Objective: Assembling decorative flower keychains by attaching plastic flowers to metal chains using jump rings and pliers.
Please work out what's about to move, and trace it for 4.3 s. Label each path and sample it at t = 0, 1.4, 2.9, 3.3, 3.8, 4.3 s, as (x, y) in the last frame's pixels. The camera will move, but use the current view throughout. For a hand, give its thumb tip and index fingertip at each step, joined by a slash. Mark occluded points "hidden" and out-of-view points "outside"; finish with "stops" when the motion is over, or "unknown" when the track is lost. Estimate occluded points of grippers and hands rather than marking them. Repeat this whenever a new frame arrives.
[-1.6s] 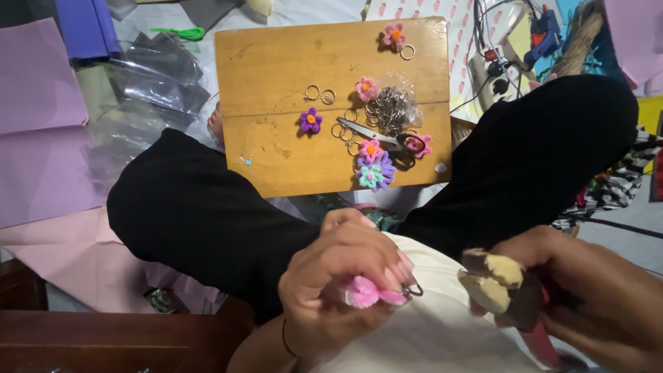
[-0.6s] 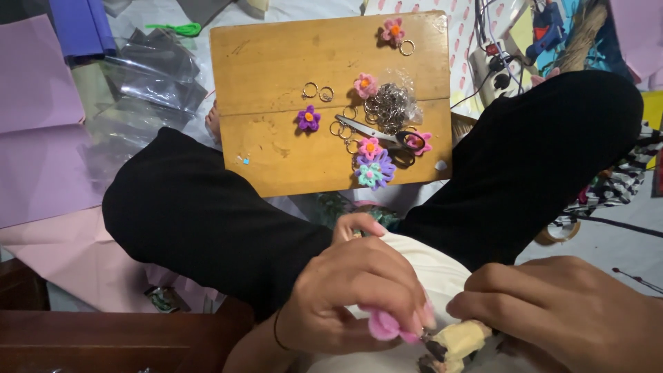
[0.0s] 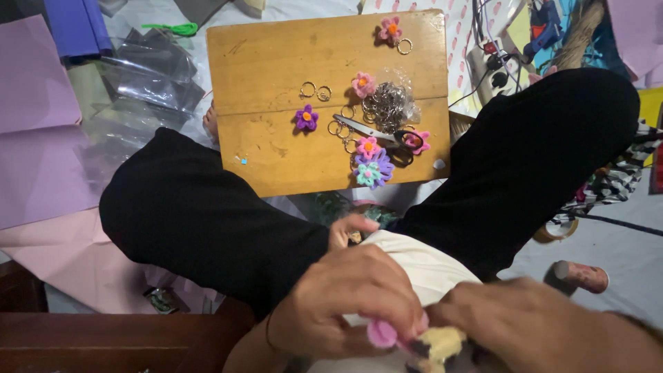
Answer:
pink flower keychain: (387, 333) (380, 354) (392, 356) stops
red-handled pliers with taped jaws: (448, 348) (468, 365) (491, 359) (494, 361) (516, 348) (529, 347)
left hand: (411, 341)/(406, 341) (403, 353)/(398, 356) (414, 361)/(413, 359) (419, 360)/(417, 363) (422, 365)/(416, 366) (418, 365)/(414, 372)
right hand: (472, 360)/(439, 327) (487, 360)/(453, 321) (524, 366)/(461, 348) (513, 368)/(456, 343) (523, 354)/(456, 345) (525, 368)/(462, 351)

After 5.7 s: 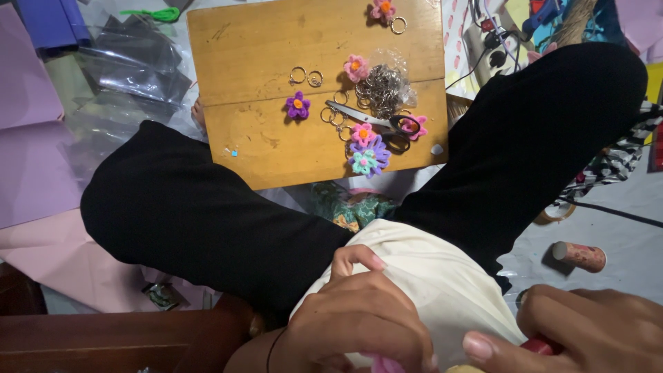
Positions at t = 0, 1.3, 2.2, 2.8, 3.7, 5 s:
pink flower keychain: (387, 365) (383, 366) (382, 364) (388, 361) (376, 306) (311, 202)
red-handled pliers with taped jaws: (535, 347) (534, 354) (531, 351) (531, 345) (507, 165) (385, 97)
left hand: (407, 369)/outside (373, 370)/outside (392, 366)/outside (422, 357)/(412, 361) (390, 327)/(386, 298) (322, 215)/(317, 191)
right hand: (476, 346)/(535, 364) (475, 356)/(536, 362) (498, 359)/(462, 340) (517, 348)/(465, 333) (493, 206)/(486, 158) (382, 109)/(388, 95)

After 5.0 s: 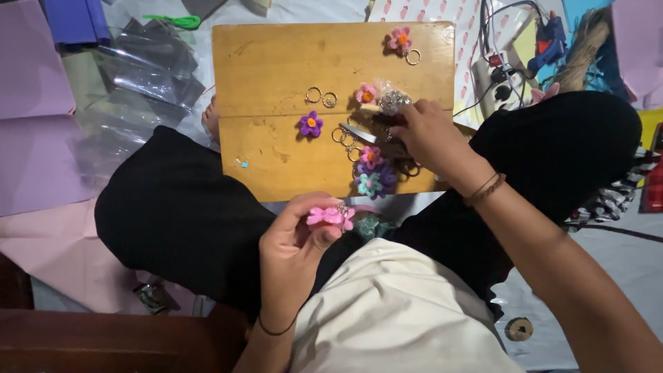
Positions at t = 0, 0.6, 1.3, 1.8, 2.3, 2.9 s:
pink flower keychain: (331, 217) (357, 224) (367, 255) (390, 282) (404, 262) (398, 256)
left hand: (343, 230)/(337, 207) (368, 237)/(362, 209) (383, 282)/(377, 240) (390, 297)/(387, 279) (416, 282)/(412, 283) (402, 271)/(390, 232)
right hand: (396, 131)/(402, 118) (385, 227)/(379, 206) (443, 250)/(444, 237) (476, 256)/(478, 249) (485, 232)/(475, 228) (438, 265)/(424, 236)

